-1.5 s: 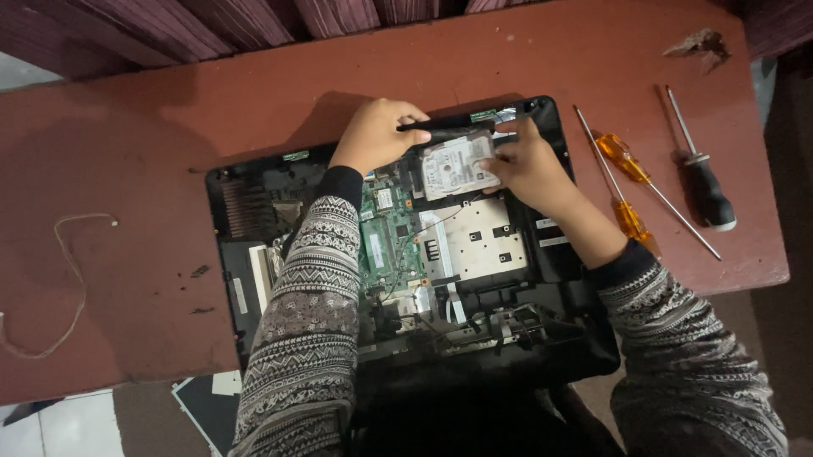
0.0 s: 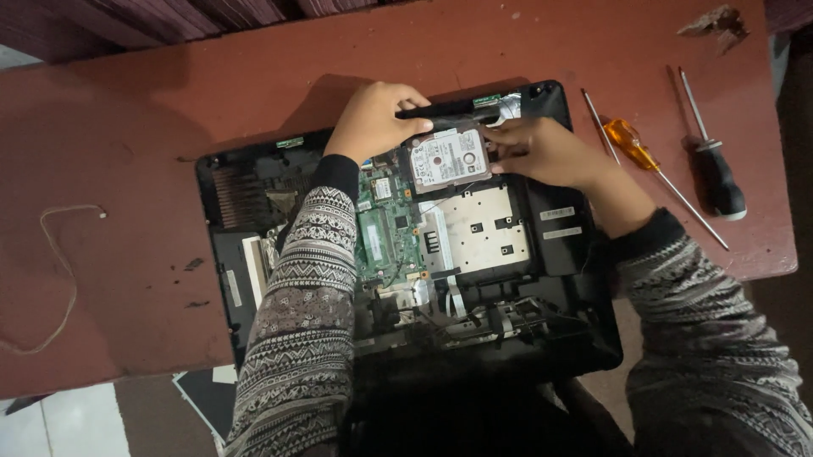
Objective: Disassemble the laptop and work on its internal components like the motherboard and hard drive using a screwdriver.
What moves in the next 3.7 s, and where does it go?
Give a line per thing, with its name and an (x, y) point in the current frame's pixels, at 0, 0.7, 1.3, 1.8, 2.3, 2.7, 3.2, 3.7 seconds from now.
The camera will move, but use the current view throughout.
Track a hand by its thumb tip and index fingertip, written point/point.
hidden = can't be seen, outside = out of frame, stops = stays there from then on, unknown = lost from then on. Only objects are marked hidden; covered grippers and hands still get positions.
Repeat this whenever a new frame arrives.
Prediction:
left hand: (429, 125)/(429, 110) (428, 125)/(427, 104) (429, 123)/(425, 103) (451, 165)/(432, 107) (455, 172)/(428, 106) (451, 167)/(443, 83) (447, 167)/(433, 96) (443, 167)/(440, 97)
right hand: (493, 173)/(475, 130) (498, 170)/(488, 137) (527, 156)/(514, 166) (505, 167)/(509, 162) (529, 117)/(535, 121) (520, 192)/(518, 152) (637, 196)/(645, 194) (628, 220)/(644, 206)

